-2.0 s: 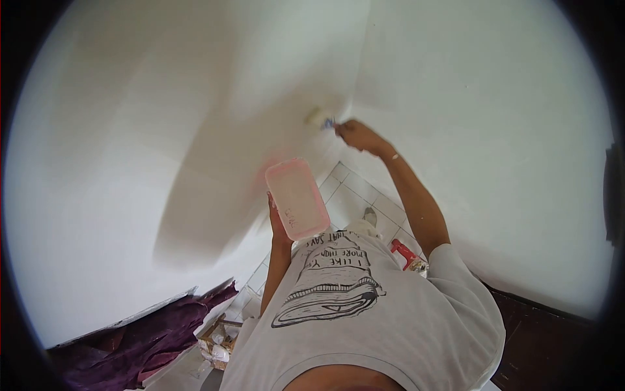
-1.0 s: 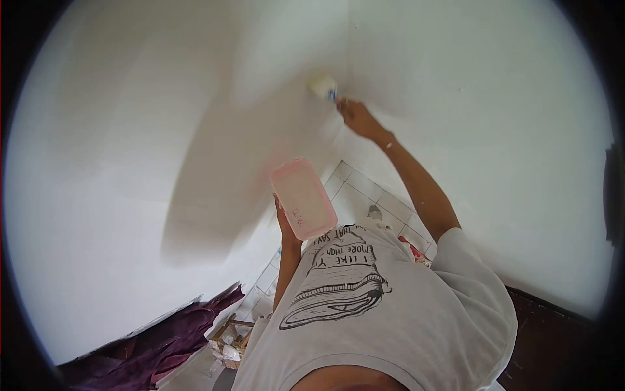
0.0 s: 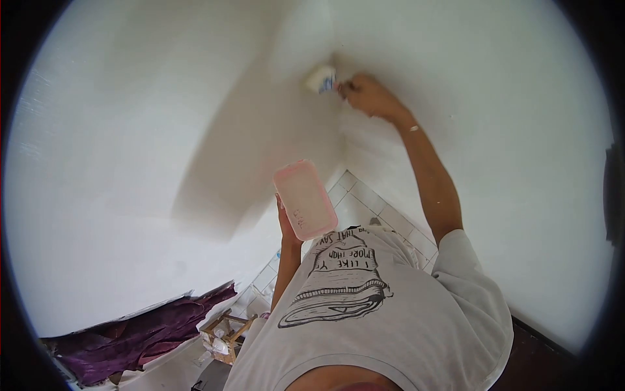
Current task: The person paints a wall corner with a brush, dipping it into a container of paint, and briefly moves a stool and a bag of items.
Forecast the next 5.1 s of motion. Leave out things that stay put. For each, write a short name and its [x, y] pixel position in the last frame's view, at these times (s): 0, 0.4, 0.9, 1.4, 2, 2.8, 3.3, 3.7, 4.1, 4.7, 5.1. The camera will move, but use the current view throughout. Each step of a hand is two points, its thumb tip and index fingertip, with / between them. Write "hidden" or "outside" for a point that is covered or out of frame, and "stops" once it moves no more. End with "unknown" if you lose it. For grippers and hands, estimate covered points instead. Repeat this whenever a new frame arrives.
pink plastic paint container: [305, 200] [304, 198] [305, 197] [306, 197] [307, 201] [306, 204] [309, 200] [310, 196] [315, 192] [318, 186] [315, 183]
blue-handled paintbrush: [327, 83] [340, 124] [322, 72] [330, 30] [327, 47] [349, 53] [346, 55] [351, 122] [347, 33] [349, 38] [349, 113]
left hand: [277, 194]/[300, 182] [276, 194]/[297, 180] [278, 192]/[298, 179] [280, 190]/[301, 176] [282, 194]/[304, 179] [281, 198]/[303, 181] [285, 193]/[308, 178] [286, 190]/[305, 175] [289, 185]/[311, 170] [292, 179]/[313, 166] [289, 176]/[311, 163]
right hand: [336, 81]/[351, 100] [345, 119]/[350, 124] [332, 83]/[334, 96] [335, 53]/[346, 79] [336, 64]/[348, 85] [369, 77]/[358, 50] [365, 77]/[352, 68] [358, 122]/[347, 113] [365, 54]/[352, 32] [362, 64]/[351, 48] [356, 120]/[349, 113]

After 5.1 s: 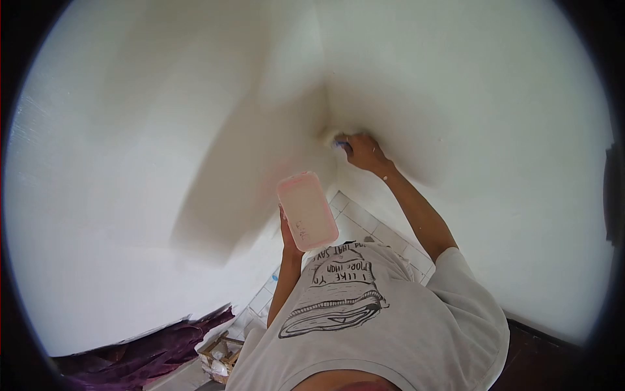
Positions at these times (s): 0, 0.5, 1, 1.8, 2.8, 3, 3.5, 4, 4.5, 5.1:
pink plastic paint container: [307, 211] [304, 217] [317, 222] [303, 225] [308, 222] [308, 222] [305, 228] stops
blue-handled paintbrush: [338, 141] [334, 126] [361, 79] [325, 141] [330, 53] [327, 109] [330, 51] [319, 137] [311, 160] [320, 134]
left hand: [281, 205]/[302, 192] [277, 207]/[299, 198] [290, 208]/[313, 202] [277, 218]/[300, 204] [281, 213]/[306, 202] [279, 213]/[302, 203] [283, 214]/[311, 207] [280, 216]/[303, 204] [270, 221]/[293, 207] [275, 221]/[293, 205]
right hand: [345, 148]/[338, 141] [340, 135]/[335, 124] [367, 90]/[366, 77] [331, 153]/[324, 141] [344, 81]/[333, 65] [332, 123]/[327, 109] [344, 81]/[331, 69] [331, 145]/[319, 138] [320, 163]/[313, 154] [328, 143]/[322, 133]

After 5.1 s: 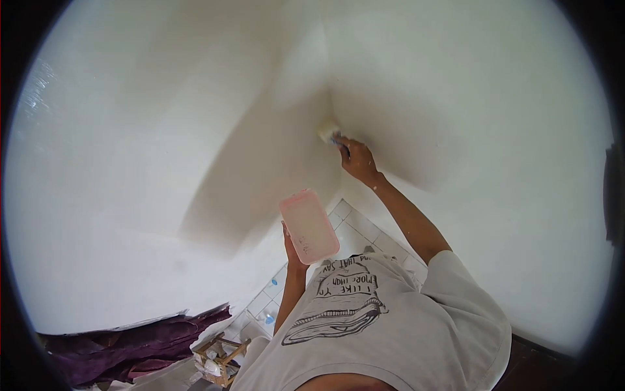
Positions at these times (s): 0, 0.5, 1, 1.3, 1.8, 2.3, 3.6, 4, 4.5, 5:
pink plastic paint container: [310, 227] [309, 228] [310, 227] [312, 224] [314, 228] [314, 256] [309, 268] [307, 266] [306, 267] [307, 259]
blue-handled paintbrush: [335, 138] [352, 99] [348, 104] [350, 131] [365, 192] [316, 277] [305, 285] [306, 287] [302, 290] [347, 266]
left hand: [284, 220]/[304, 206] [284, 222]/[304, 209] [284, 220]/[305, 207] [286, 217]/[306, 204] [296, 213]/[326, 203] [287, 239]/[317, 237] [282, 252]/[314, 250] [279, 251]/[310, 248] [279, 250]/[309, 248] [280, 246]/[309, 241]
right hand: [342, 147]/[337, 137] [365, 123]/[365, 100] [365, 133]/[357, 118] [358, 152]/[357, 137] [376, 211]/[380, 198] [333, 286]/[331, 277] [321, 295]/[317, 290] [323, 297]/[320, 290] [318, 297]/[316, 294] [358, 282]/[356, 272]

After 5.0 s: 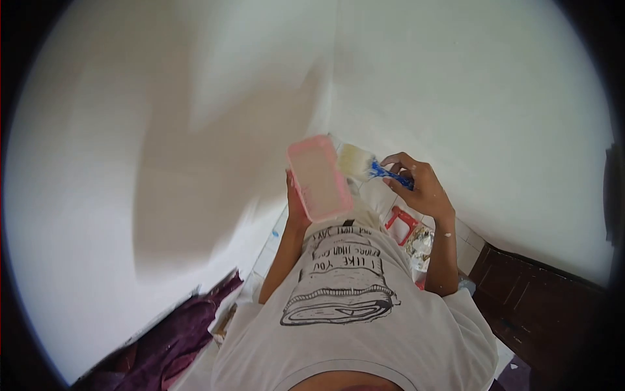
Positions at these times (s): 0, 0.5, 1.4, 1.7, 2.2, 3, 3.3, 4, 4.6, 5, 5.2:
pink plastic paint container: [319, 179] [321, 167] [313, 165] [316, 163] [311, 167] [317, 159] [318, 159] [317, 157] [319, 156] stops
blue-handled paintbrush: [372, 167] [365, 33] [292, 9] [287, 7] [287, 62] [293, 27] outside hidden outside [308, 35] [313, 40]
left hand: [286, 171]/[316, 158] [287, 158]/[310, 148] [281, 157]/[310, 141] [285, 155]/[313, 137] [281, 165]/[305, 147] [289, 164]/[306, 144] [290, 166]/[306, 145] [288, 163]/[303, 142] [291, 160]/[307, 141] [294, 167]/[309, 147] [293, 162]/[309, 143]
right hand: [389, 182]/[384, 171] [384, 45]/[370, 26] [313, 22]/[299, 10] [309, 6]/[293, 1] [300, 64]/[292, 53] [307, 29]/[303, 24] outside outside outside [319, 48]/[311, 36] [329, 45]/[318, 38]

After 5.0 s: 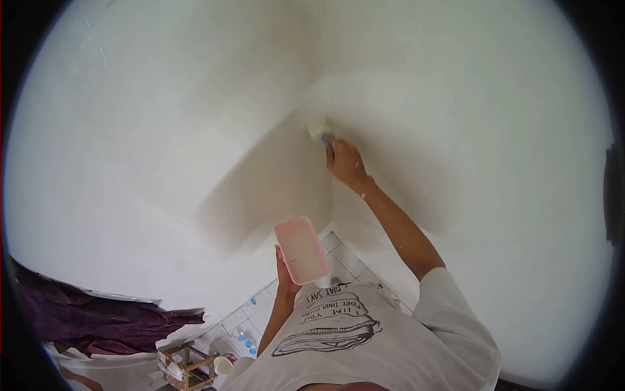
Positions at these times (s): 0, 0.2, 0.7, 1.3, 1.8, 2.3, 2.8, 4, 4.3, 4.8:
pink plastic paint container: [302, 250] [303, 247] [307, 246] [310, 239] [304, 236] [318, 245] [320, 245] [315, 247] stops
blue-handled paintbrush: [323, 137] [326, 142] [322, 121] outside [338, 108] [357, 43] [400, 2] [361, 92] [366, 88] [357, 126]
left hand: [277, 246]/[297, 235] [277, 241]/[297, 231] [283, 238]/[305, 230] [286, 225]/[313, 220] [280, 222]/[305, 218] [293, 231]/[319, 227] [297, 229]/[323, 227] [290, 234]/[314, 230] [289, 231]/[311, 226] [289, 232]/[309, 225]
right hand: [329, 151]/[326, 138] [338, 150]/[331, 141] [327, 134]/[325, 121] outside [355, 114]/[344, 108] [365, 61]/[361, 44] [421, 23]/[411, 7] [367, 109]/[362, 92] [383, 94]/[376, 91] [366, 137]/[363, 124]

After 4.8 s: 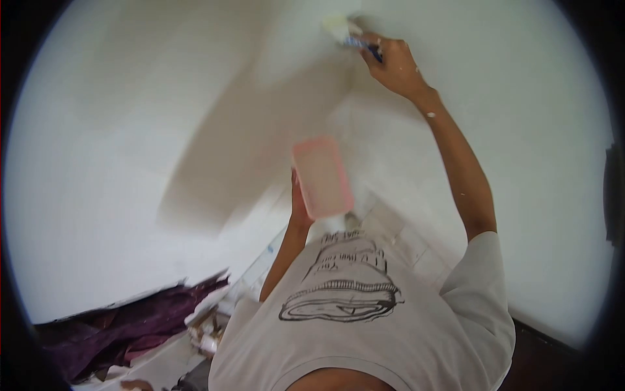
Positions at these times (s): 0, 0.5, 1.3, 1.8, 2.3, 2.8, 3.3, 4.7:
pink plastic paint container: [322, 178] [336, 186] [342, 190] [346, 184] [346, 181] [348, 183] [349, 186] [336, 185]
blue-handled paintbrush: [352, 39] [351, 192] [350, 196] [347, 196] [352, 191] [351, 195] [359, 194] outside
left hand: [293, 169]/[314, 157] [311, 171]/[337, 167] [315, 174]/[346, 173] [323, 167]/[349, 168] [321, 164]/[348, 164] [320, 165]/[349, 166] [322, 167]/[349, 165] [311, 173]/[332, 167]
right hand: [364, 49]/[357, 36] [373, 201]/[361, 196] [368, 211]/[360, 207] [363, 202]/[351, 196] [367, 197]/[365, 195] [365, 202]/[358, 196] [372, 200]/[371, 196] outside

